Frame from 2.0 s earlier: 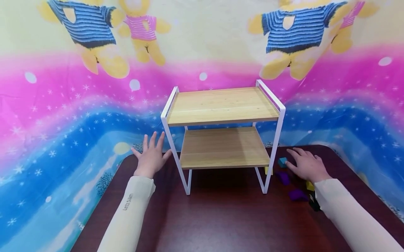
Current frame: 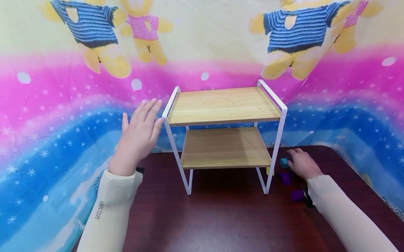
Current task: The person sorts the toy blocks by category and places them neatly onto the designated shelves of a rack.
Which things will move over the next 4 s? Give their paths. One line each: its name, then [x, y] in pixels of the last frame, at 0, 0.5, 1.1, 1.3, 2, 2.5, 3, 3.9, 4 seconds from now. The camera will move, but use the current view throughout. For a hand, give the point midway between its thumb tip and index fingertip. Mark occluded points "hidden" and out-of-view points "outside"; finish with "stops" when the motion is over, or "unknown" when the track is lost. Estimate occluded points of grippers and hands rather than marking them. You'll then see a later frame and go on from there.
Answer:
left hand: [165, 110] [176, 112] [179, 113] [180, 112] [179, 112] [177, 110] [177, 109] unknown
right hand: [291, 158] [289, 160] [287, 162] [286, 162] [286, 164] [286, 165] [288, 165] [289, 160] [288, 159]

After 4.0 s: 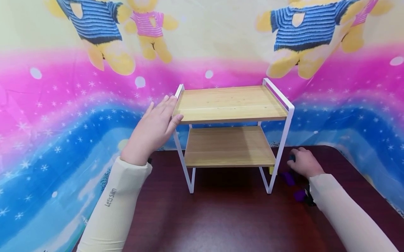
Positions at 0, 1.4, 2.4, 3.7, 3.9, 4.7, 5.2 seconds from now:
right hand: [292, 159] [287, 151] [289, 152] stops

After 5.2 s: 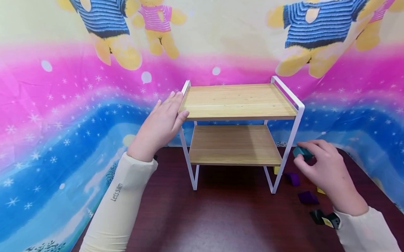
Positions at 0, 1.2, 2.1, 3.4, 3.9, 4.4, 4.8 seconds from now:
teal cube block: [302, 154] [285, 160] [269, 158] [249, 151] [241, 151] [234, 150] [230, 149]
right hand: [300, 152] [284, 159] [267, 156] [247, 150] [238, 150] [231, 149] [227, 149]

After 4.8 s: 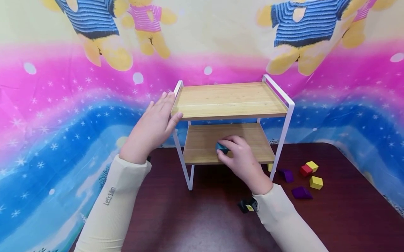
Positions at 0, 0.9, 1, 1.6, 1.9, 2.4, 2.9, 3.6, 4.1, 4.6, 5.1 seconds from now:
teal cube block: [222, 148] [209, 149] [207, 149] [201, 150] [198, 150] [193, 152] [191, 153] stops
right hand: [219, 148] [206, 149] [204, 149] [197, 150] [194, 151] [189, 153] [187, 154] [186, 154] [186, 154] [189, 153] [196, 153]

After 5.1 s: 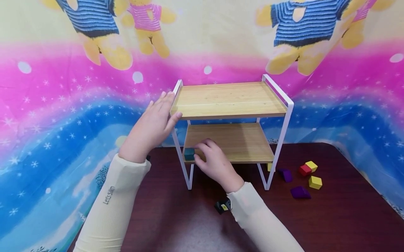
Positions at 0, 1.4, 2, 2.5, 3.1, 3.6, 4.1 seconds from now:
right hand: [196, 153] [219, 165] [228, 172] [239, 170] [266, 159] [283, 154] [295, 151]

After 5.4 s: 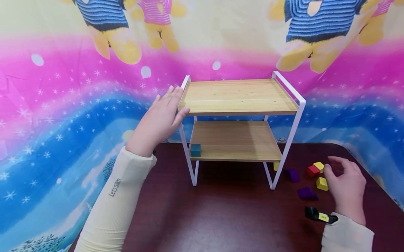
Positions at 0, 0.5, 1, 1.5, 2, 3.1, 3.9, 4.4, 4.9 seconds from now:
yellow cube block: [322, 183] [322, 183] [322, 183] [322, 181] [322, 181] [324, 182] [327, 181] [328, 179] [328, 177]
right hand: [333, 162] [338, 169] [333, 175] [328, 178] [325, 178] [324, 179] [327, 179] [328, 177] [327, 175]

